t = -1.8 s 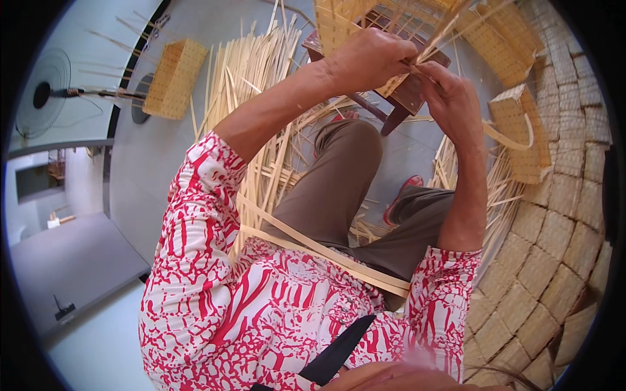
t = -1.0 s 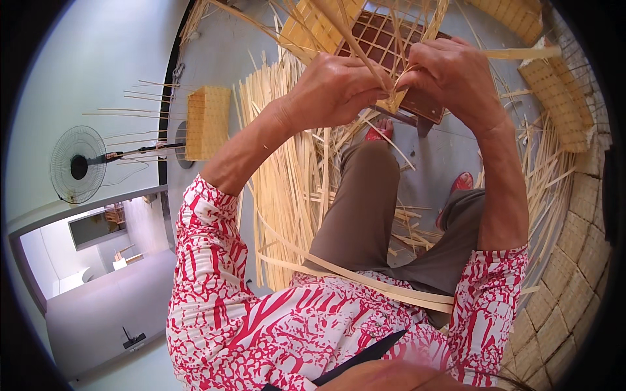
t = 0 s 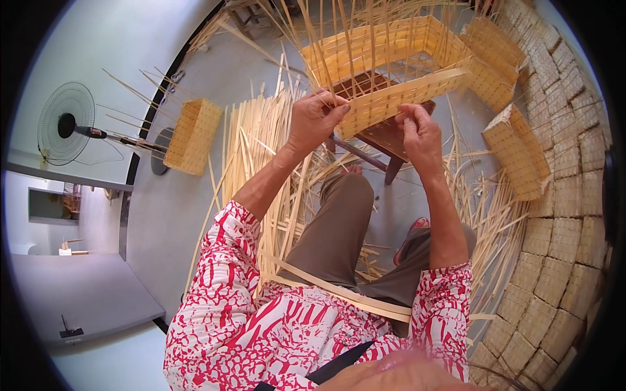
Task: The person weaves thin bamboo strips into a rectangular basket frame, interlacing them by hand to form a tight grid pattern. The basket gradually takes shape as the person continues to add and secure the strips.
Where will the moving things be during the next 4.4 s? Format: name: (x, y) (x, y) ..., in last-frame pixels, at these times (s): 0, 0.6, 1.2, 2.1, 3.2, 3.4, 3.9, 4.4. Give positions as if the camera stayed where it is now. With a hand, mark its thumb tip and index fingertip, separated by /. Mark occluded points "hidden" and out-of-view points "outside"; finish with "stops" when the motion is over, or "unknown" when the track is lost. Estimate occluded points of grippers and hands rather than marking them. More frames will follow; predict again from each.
unfinished woven bamboo basket: (383, 73) (384, 68) (388, 61) (389, 81) (380, 68) (383, 68) (382, 70) (374, 78)
long bamboo weaving strip: (430, 80) (449, 143) (465, 184) (459, 92) (485, 130) (498, 156) (527, 132) (448, 92)
left hand: (346, 106)/(346, 103) (369, 112)/(364, 107) (360, 105)/(358, 102) (323, 101)/(324, 94) (394, 98)/(392, 94) (391, 97)/(387, 91) (393, 79)/(394, 72) (355, 94)/(349, 69)
right hand: (405, 117)/(400, 108) (410, 87)/(392, 75) (421, 77)/(414, 68) (434, 101)/(428, 99) (419, 107)/(416, 87) (404, 110)/(396, 82) (419, 112)/(417, 90) (457, 122)/(455, 110)

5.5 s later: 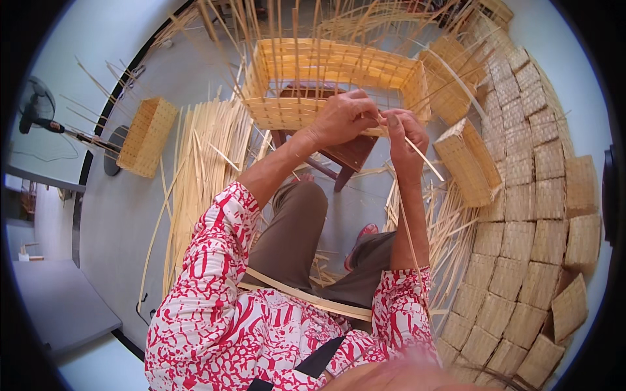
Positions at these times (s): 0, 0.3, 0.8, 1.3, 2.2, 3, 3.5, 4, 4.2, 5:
unfinished woven bamboo basket: (335, 83) (337, 86) (338, 86) (337, 89) (323, 89) (327, 96) (327, 115) (339, 126) (340, 120) (316, 94)
long bamboo weaving strip: (406, 220) (415, 198) (437, 125) (452, 124) (445, 180) (442, 161) (428, 163) (429, 141) (427, 134) (399, 109)
left hand: (376, 122)/(374, 115) (375, 121)/(372, 115) (374, 105)/(369, 102) (363, 104)/(371, 103) (302, 93)/(303, 80) (348, 132)/(349, 128) (327, 159)/(331, 151) (331, 166)/(326, 153) (328, 167)/(327, 156) (314, 144)/(308, 136)
right hand: (387, 117)/(383, 119) (416, 122)/(423, 104) (458, 137)/(447, 131) (416, 123)/(449, 105) (383, 130)/(381, 126) (368, 136)/(366, 135) (339, 154)/(358, 156) (343, 157)/(361, 155) (339, 157)/(353, 152) (351, 147)/(346, 141)

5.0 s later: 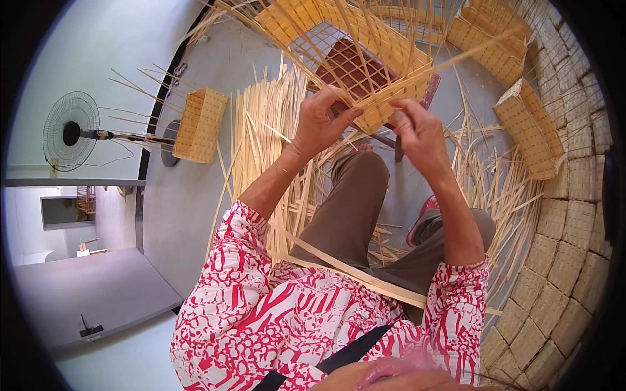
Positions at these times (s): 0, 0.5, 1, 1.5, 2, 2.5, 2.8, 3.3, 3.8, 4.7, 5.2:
unfinished woven bamboo basket: (352, 59) (348, 57) (344, 42) (344, 50) (347, 58) (348, 49) (354, 57) (346, 66) (347, 67) (384, 58) (383, 46)
long bamboo weaving strip: (445, 65) (453, 59) (468, 181) (456, 175) (466, 114) (458, 61) (449, 64) (442, 94) (440, 96) (475, 117) (467, 130)
left hand: (360, 112)/(351, 104) (362, 110)/(355, 103) (376, 104)/(365, 92) (372, 106)/(360, 96) (372, 102)/(363, 94) (365, 105)/(357, 98) (334, 103)/(328, 98) (317, 107)/(315, 99) (314, 72)/(298, 63) (393, 90)/(404, 79) (398, 89)/(399, 83)
right hand: (400, 112)/(393, 105) (423, 84)/(420, 75) (389, 98)/(377, 68) (397, 69)/(397, 59) (439, 72)/(425, 72) (403, 94)/(407, 82) (422, 91)/(420, 84) (424, 91)/(419, 86) (423, 96)/(416, 89) (445, 107)/(442, 100) (433, 99)/(432, 77)

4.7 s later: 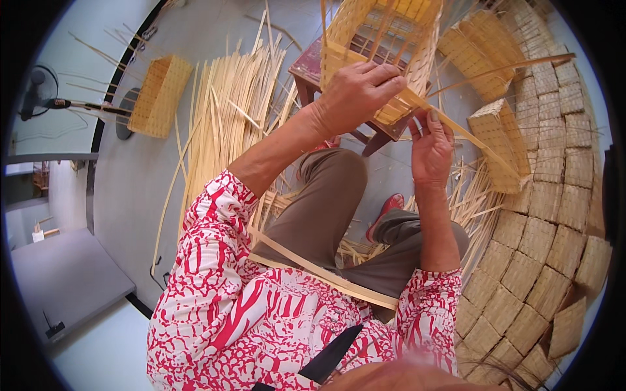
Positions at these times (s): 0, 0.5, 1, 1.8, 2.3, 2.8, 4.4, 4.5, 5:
unfinished woven bamboo basket: (383, 54) (387, 42) (388, 47) (383, 53) (388, 58) (388, 64) (381, 50) stops
long bamboo weaving strip: (465, 134) (455, 144) (444, 198) (471, 135) (468, 145) (473, 141) (440, 138) stops
left hand: (387, 89)/(403, 81) (392, 89)/(395, 84) (400, 92)/(404, 86) (401, 82)/(415, 77) (404, 83)/(409, 77) (413, 85)/(414, 80) (386, 100)/(368, 71) stops
right hand: (434, 115)/(432, 109) (427, 107)/(429, 84) (419, 97)/(423, 80) (426, 110)/(426, 99) (436, 114)/(431, 101) (432, 108)/(426, 101) (404, 106)/(397, 96) stops

